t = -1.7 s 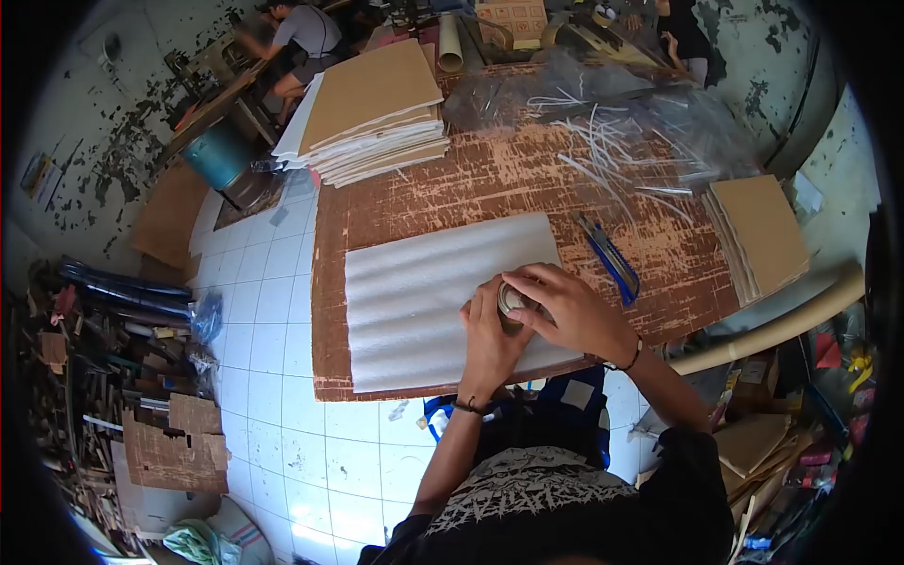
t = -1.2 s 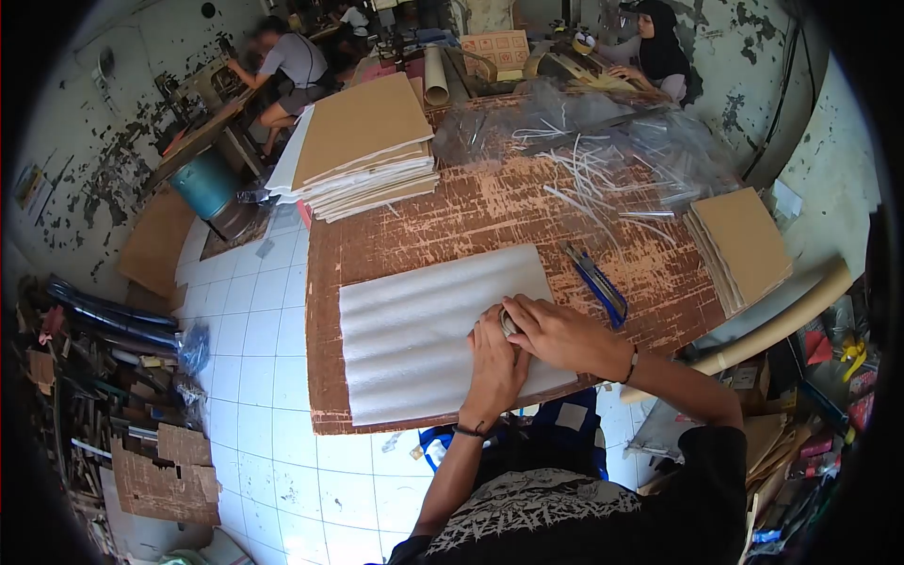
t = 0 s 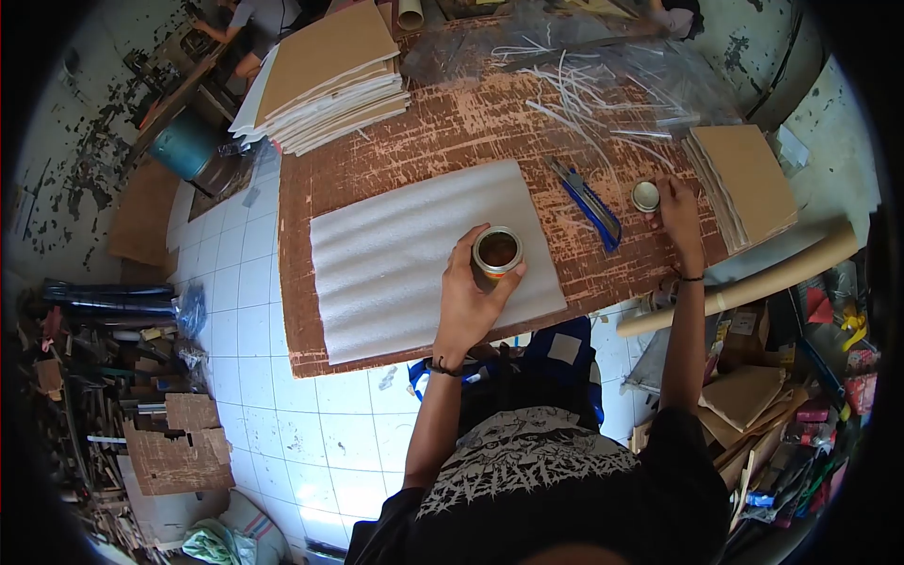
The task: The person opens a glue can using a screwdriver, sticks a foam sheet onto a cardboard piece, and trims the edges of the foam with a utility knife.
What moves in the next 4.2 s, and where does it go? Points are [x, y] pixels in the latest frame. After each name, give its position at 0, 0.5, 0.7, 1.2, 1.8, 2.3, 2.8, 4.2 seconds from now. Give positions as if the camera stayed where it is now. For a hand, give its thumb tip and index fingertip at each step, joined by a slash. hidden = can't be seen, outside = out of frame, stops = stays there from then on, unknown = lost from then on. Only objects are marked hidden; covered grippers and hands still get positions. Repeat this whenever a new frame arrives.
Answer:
small yellow glue can: [496, 256] [558, 265] [588, 265] [661, 157] [663, 152] [658, 160] stops
left hand: [519, 270]/[487, 229] [577, 294]/[555, 230] [604, 305]/[584, 228] [525, 326]/[520, 277] [521, 313]/[522, 300] [498, 294]/[500, 275] [500, 295]/[502, 276] [493, 297]/[492, 278]
right hand: [658, 174]/[651, 187] [582, 306]/[590, 236] [579, 302]/[589, 232] [649, 164]/[670, 141] [651, 165]/[666, 147] [680, 135]/[681, 138] [727, 92]/[712, 95] [698, 152]/[643, 168]

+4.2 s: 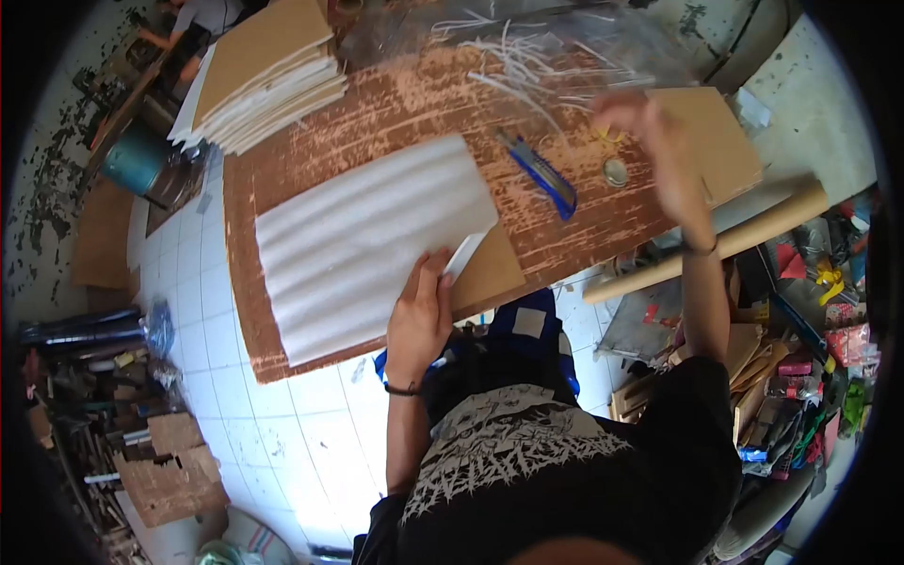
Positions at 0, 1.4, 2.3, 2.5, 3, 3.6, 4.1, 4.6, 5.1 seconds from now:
white foam sheet: [374, 247] [373, 249] [366, 251] [364, 252] [370, 252] [410, 238] [412, 235] [396, 241] [394, 240]
left hand: [445, 278]/[442, 258] [424, 258]/[424, 239] [420, 256]/[426, 240] [412, 253]/[418, 239] [453, 282]/[469, 264] [480, 302]/[489, 282] [481, 310]/[490, 290] [484, 312]/[499, 286] [484, 310]/[501, 284]
right hand: [655, 106]/[595, 128] [469, 270]/[449, 236] [449, 301]/[459, 253] [446, 300]/[447, 261] [538, 244]/[536, 227] [525, 287]/[515, 253] [521, 295]/[513, 258] [522, 284]/[522, 228] [513, 260]/[518, 206]

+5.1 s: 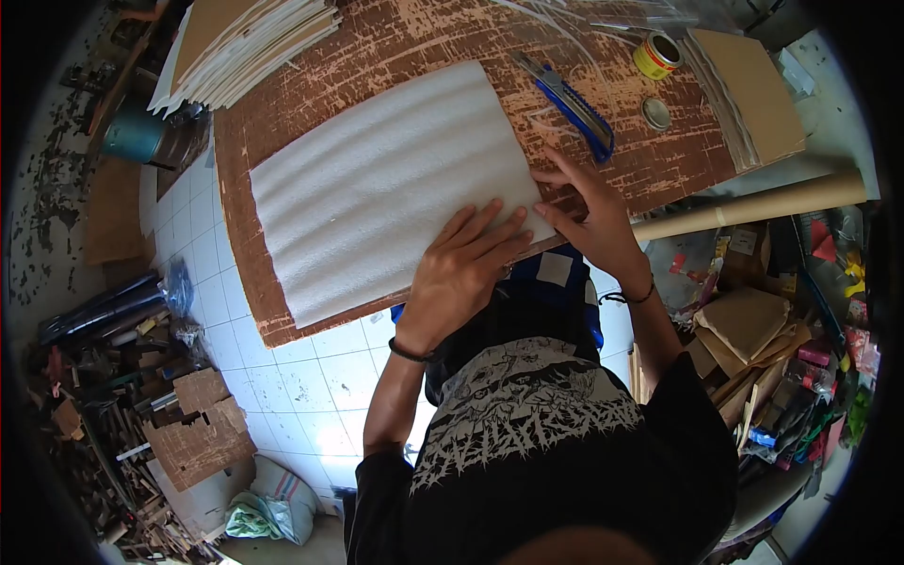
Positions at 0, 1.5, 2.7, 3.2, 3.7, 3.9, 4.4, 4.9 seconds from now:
white foam sheet: [395, 191] [375, 201] [398, 190] [394, 193] [401, 193] [405, 195] [404, 188] [402, 187]
left hand: [505, 265]/[526, 236] [429, 277]/[400, 220] [494, 138]/[479, 95] [500, 144]/[479, 95] [501, 144]/[481, 98] [501, 144]/[495, 104] [496, 154]/[507, 138] [525, 256]/[520, 205]
right hand: [540, 209]/[547, 145] [504, 191]/[489, 144] [508, 198]/[513, 131] [520, 227]/[532, 159] [532, 217]/[551, 162] [546, 217]/[567, 174] [546, 231]/[547, 211] [544, 255]/[553, 216]

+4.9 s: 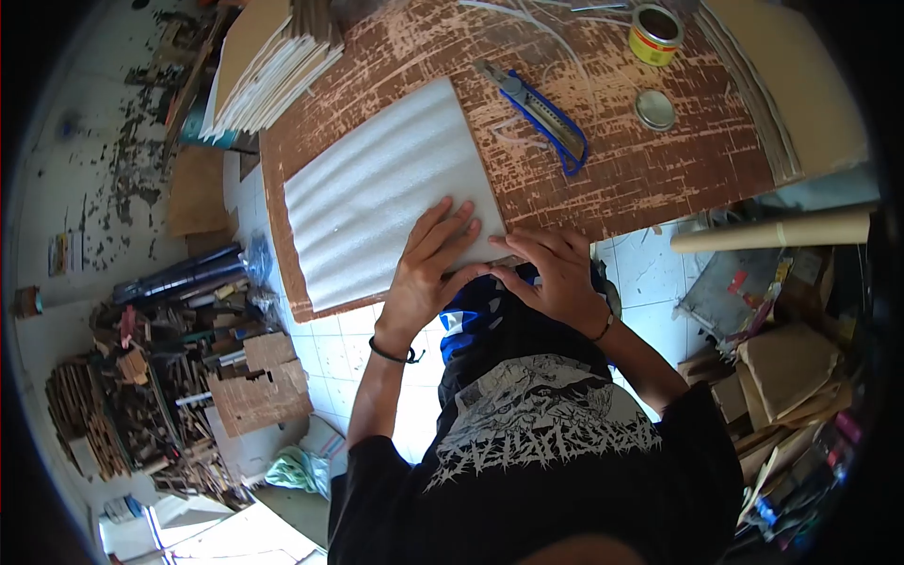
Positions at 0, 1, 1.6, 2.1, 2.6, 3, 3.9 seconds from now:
left hand: [484, 272]/[476, 224] [486, 263]/[477, 225] [484, 263]/[478, 230] [480, 271]/[481, 247] [487, 282]/[482, 254] [482, 280]/[472, 260] [489, 282]/[474, 267]
right hand: [499, 274]/[504, 237] [596, 246]/[558, 233] [662, 273]/[661, 266] [538, 256]/[540, 237] [502, 242]/[519, 212] [487, 240]/[508, 202] [480, 242]/[492, 193]

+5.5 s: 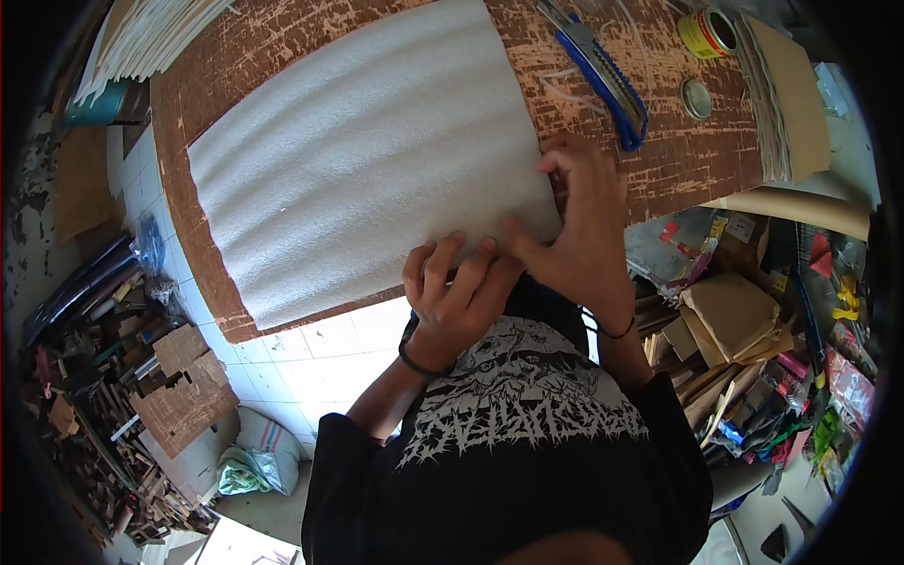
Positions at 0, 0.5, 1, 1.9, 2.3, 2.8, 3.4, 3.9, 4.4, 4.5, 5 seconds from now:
left hand: [507, 261]/[501, 259] [517, 264]/[512, 250] [514, 264]/[514, 247] [518, 263]/[513, 249] [517, 263]/[513, 247] [518, 263]/[512, 246] [518, 267]/[525, 220] [501, 256]/[501, 221] [520, 253]/[529, 234] [519, 252]/[530, 240] [507, 260]/[509, 223]
right hand: [522, 218]/[543, 169] [540, 212]/[560, 166] [538, 211]/[556, 166] [540, 213]/[558, 161] [533, 214]/[547, 158] [532, 208]/[551, 163] [597, 234]/[594, 221] [596, 242]/[592, 234] [600, 252]/[598, 240] [598, 244]/[599, 228] [572, 234]/[581, 205]

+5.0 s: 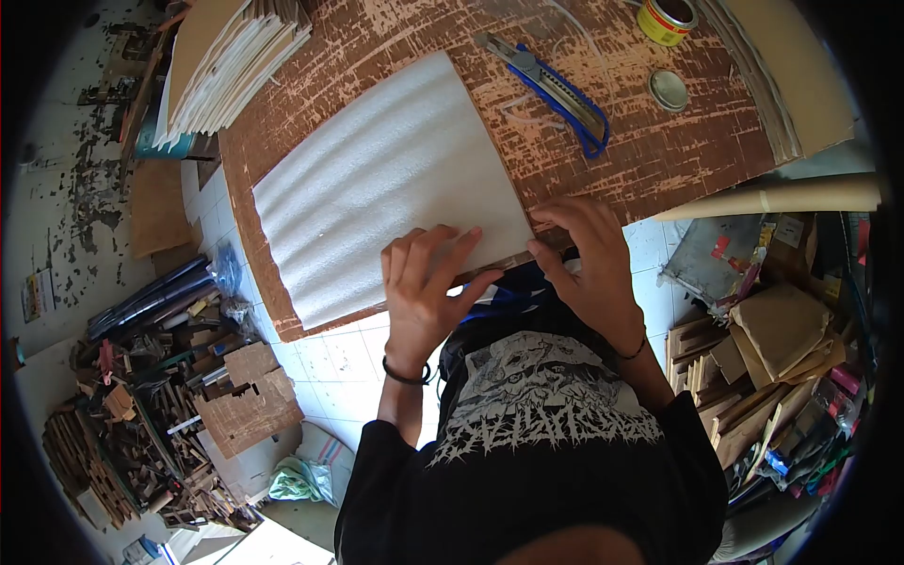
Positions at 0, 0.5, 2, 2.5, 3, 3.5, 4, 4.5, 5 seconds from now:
left hand: [489, 270]/[480, 237] [481, 267]/[486, 240] [485, 278]/[491, 238] [488, 286]/[484, 244] [500, 283]/[491, 239] [497, 281]/[504, 242] [503, 281]/[512, 235] [502, 274]/[506, 232] [490, 264]/[506, 224]
right hand: [538, 242]/[541, 214] [544, 262]/[542, 230] [541, 258]/[506, 230] [565, 254]/[509, 229] [574, 256]/[538, 222] [583, 263]/[565, 228] [555, 247]/[563, 212] [504, 214]/[498, 162] [605, 226]/[595, 182]

